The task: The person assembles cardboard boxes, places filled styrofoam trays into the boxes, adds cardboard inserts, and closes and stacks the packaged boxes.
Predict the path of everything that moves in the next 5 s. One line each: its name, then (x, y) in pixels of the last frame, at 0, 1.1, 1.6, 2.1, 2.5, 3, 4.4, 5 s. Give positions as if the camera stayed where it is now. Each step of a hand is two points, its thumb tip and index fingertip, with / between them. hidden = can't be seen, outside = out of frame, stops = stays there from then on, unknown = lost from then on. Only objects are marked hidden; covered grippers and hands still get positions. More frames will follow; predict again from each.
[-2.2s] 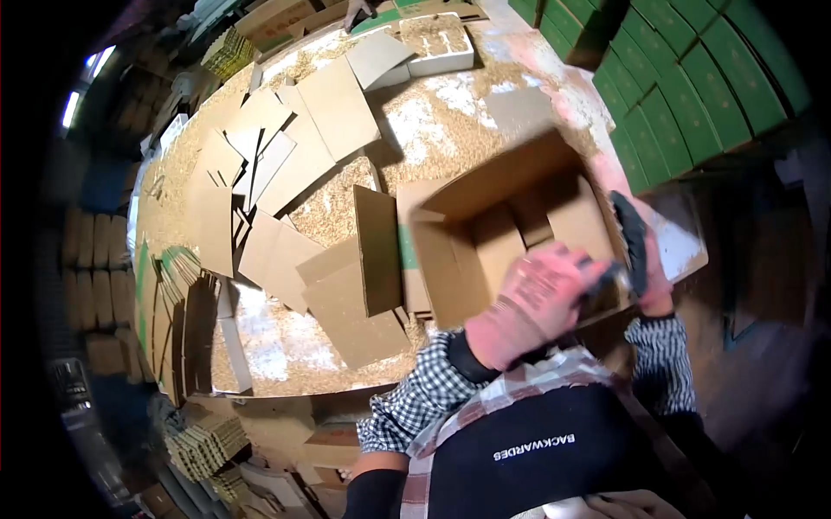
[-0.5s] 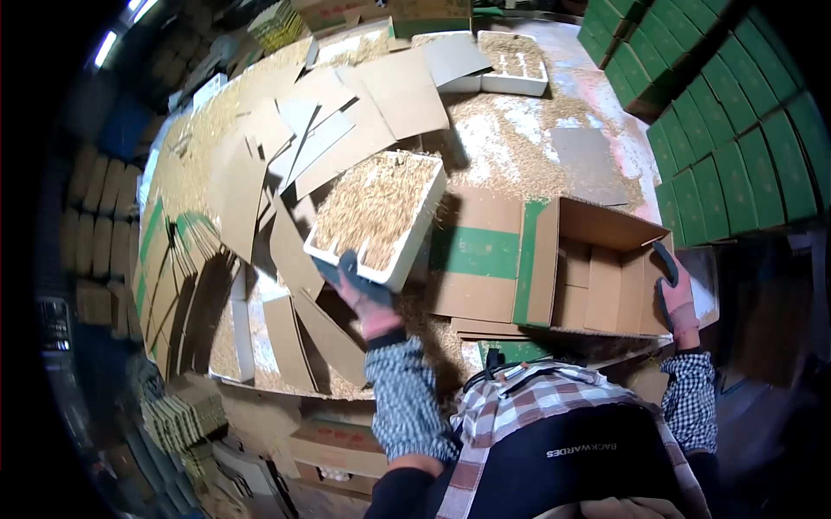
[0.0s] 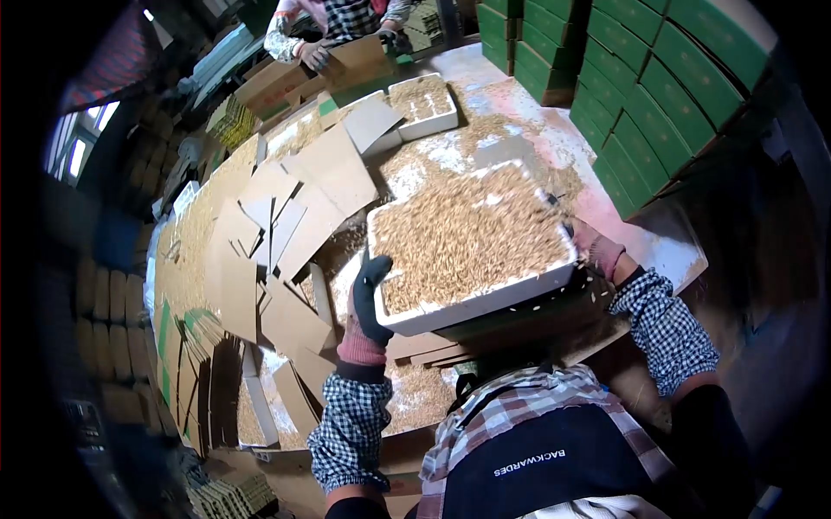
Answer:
green and brown cardboard box: (519, 324) (497, 251) (489, 268) (489, 270) (510, 265) hidden hidden hidden
green and brown cardboard box: (388, 288) (388, 288) (388, 288) (388, 288) (388, 288) (388, 288) (463, 279) (434, 294)
white foam tray filled with husks: (470, 244) (494, 283) (494, 283) hidden hidden hidden hidden hidden
grey-brown cardboard insert: (509, 153) (509, 153) (414, 107) (494, 270) (526, 261) hidden hidden hidden
left hand: (381, 275)/(384, 253) (483, 275)/(466, 251) (431, 302)/(407, 284) (457, 303)/(462, 278) (445, 271)/(443, 257) unknown
right hand: (549, 233)/(539, 208) (496, 170)/(516, 161) (444, 144)/(444, 130) (541, 266)/(534, 242) (553, 258)/(558, 221) unknown

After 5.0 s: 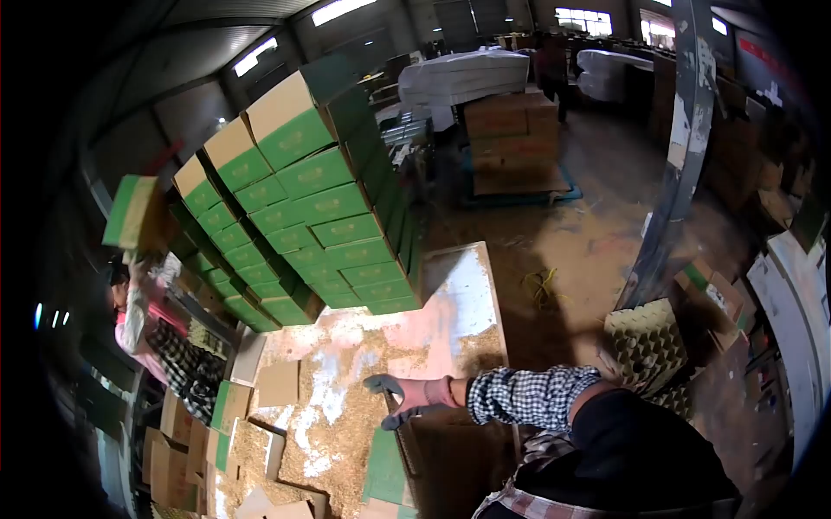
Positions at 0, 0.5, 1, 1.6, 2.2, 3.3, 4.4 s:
green and brown cardboard box: (395, 465) (387, 490) (354, 489) outside outside (379, 516) (366, 508)
white foam tray filled with husks: hidden hidden hidden hidden hidden (300, 418) (365, 510)
brown creased cardboard insert: (273, 485) (273, 485) (273, 485) (273, 485) (339, 491) (313, 518) (291, 518)

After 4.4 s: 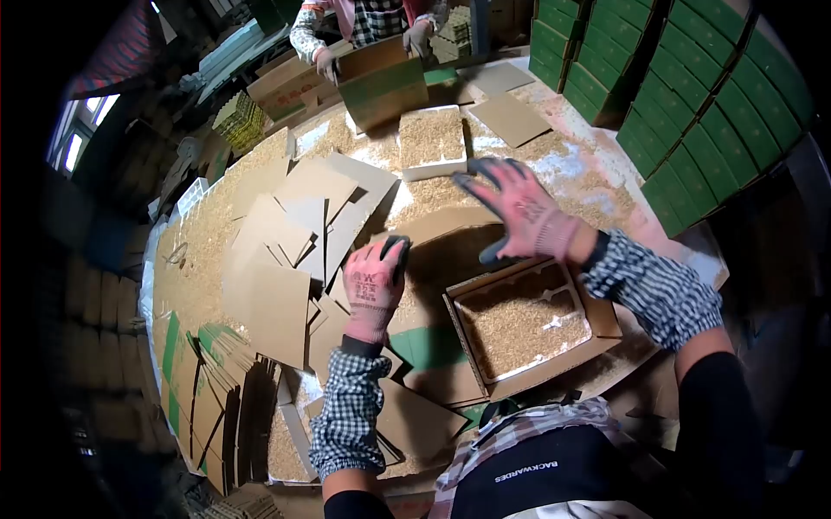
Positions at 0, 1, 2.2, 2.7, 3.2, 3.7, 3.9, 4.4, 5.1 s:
green and brown cardboard box: (526, 324) (557, 326) hidden hidden hidden hidden hidden hidden hidden
green and brown cardboard box: (435, 350) (435, 350) (435, 350) (435, 350) (435, 350) (610, 301) (643, 358) (499, 379) (464, 427)
brown creased cardboard insert: (441, 240) (580, 338) hidden hidden hidden hidden hidden hidden hidden
left hand: (396, 262)/(403, 243) (512, 352)/(532, 315) unknown
right hand: (488, 228)/(472, 195) (594, 279)/(585, 265) unknown

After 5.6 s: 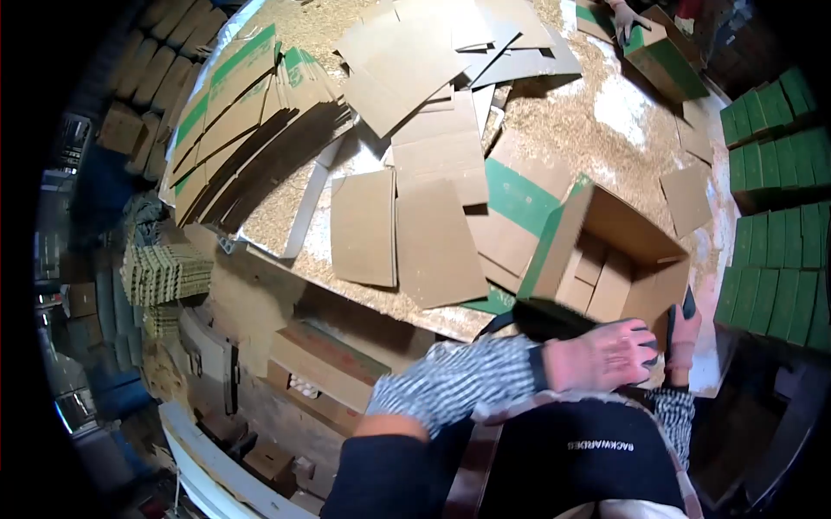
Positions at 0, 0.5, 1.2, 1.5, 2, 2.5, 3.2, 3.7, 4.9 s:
green and brown cardboard box: (608, 266) (579, 229) (577, 230) (577, 227) (608, 224) (638, 306) (638, 306) (638, 306) (572, 284)
white foam tray filled with husks: hidden hidden (404, 172) (418, 142) (422, 205) (625, 192) (609, 211) (518, 152) (516, 159)
brown cardboard sheet: (439, 244) (460, 145) (580, 132) stops
brown cardboard sheet: (364, 227) (364, 227) (410, 19) hidden hidden hidden hidden hidden hidden
left hand: (625, 364)/(631, 355) (463, 202)/(445, 161) (395, 185)/(377, 184) (410, 149)/(385, 154) (327, 219)/(358, 198) (574, 157)/(580, 156) (540, 212)/(561, 168) (427, 168)/(445, 150) (416, 222)/(426, 194)
right hand: (676, 306)/(684, 296) (652, 271)/(657, 239) (652, 272)/(655, 247) (646, 270)/(652, 242) (653, 264)/(661, 230) (639, 275)/(651, 237) (624, 291)/(671, 224) (641, 273)/(659, 218) (594, 186)/(585, 169)

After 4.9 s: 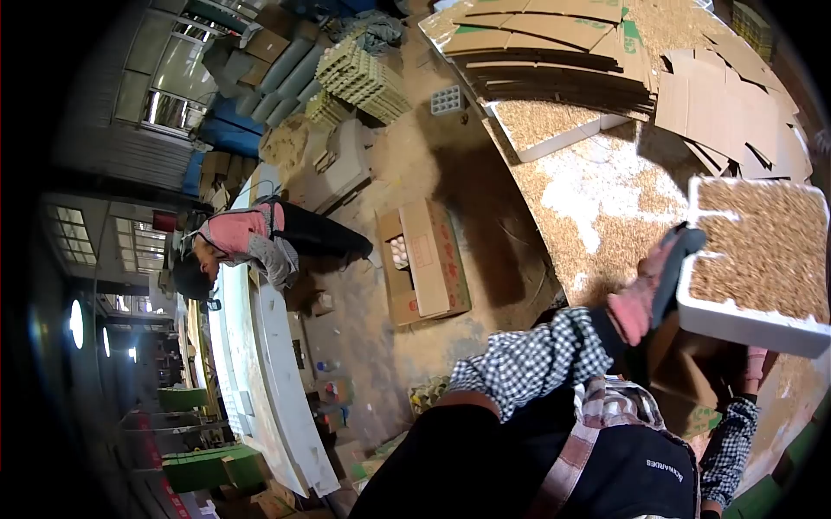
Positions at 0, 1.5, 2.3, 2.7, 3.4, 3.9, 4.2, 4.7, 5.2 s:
green and brown cardboard box: (688, 376) (661, 372) (731, 344) (726, 366) (740, 393) (720, 423) outside outside outside
green and brown cardboard box: (681, 267) (681, 267) (681, 267) (681, 267) (681, 267) (681, 267) (681, 267) (698, 355) (738, 321)
white foam tray filled with husks: (756, 259) (716, 304) (717, 344) (719, 362) hidden hidden hidden hidden hidden
grey-brown cardboard insert: (773, 439) (773, 439) (773, 439) (750, 433) (729, 405) outside stops
left hand: (684, 232)/(697, 223) (697, 235)/(701, 229) (690, 295)/(695, 281) (717, 312)/(735, 276) (713, 367)/(729, 369) (732, 376)/(727, 376) outside (705, 307)/(722, 259) (646, 288)/(679, 287)
right hand: (750, 331)/(755, 314) (710, 387)/(739, 369) (705, 423)/(735, 409) (722, 427)/(739, 436) (734, 434)/(754, 421) (704, 456)/(719, 447) (660, 509)/outside (681, 417)/(705, 433) (763, 422)/(769, 399)

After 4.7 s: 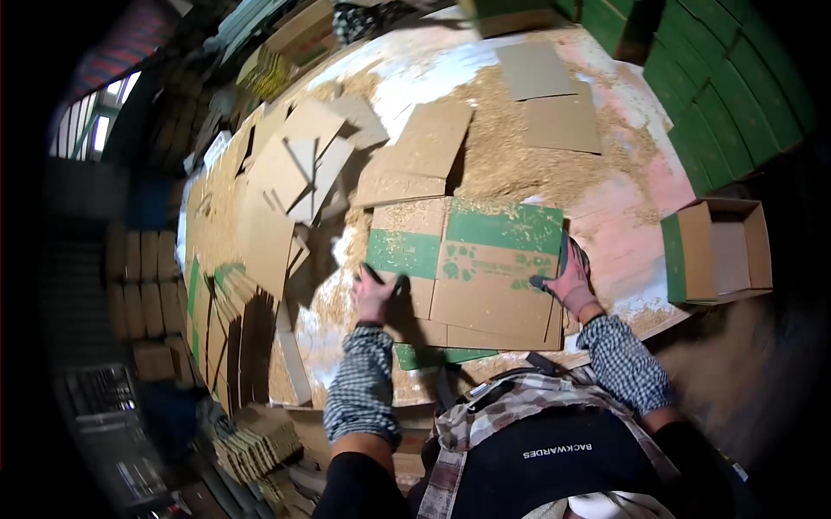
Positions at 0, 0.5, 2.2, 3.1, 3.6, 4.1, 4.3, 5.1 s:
green and brown cardboard box: (465, 270) (352, 315) (323, 342) (397, 301) (369, 320) (367, 324) (361, 312) (347, 319)
white foam tray filled with husks: (288, 363) (288, 363) (288, 363) (292, 373) (308, 369) (354, 311) (369, 320) hidden
grey-brown cardboard insert: (535, 70) (535, 70) (535, 70) (535, 70) (535, 70) (535, 70) (535, 70) (347, 334)
left hand: (405, 278)/(361, 260) (352, 377)/(349, 350) (296, 374)/(279, 358) (276, 401)/(279, 402) (268, 417)/(277, 396) (300, 340)/(294, 317) (331, 347)/(320, 335) (257, 340)/(247, 322)
right hand: (531, 285)/(562, 236) (454, 243)/(452, 214) (446, 317)/(455, 300) (453, 288)/(433, 261) (425, 301)/(405, 261) (404, 335)/(400, 266) (416, 266)/(419, 214) (392, 351)/(390, 345)

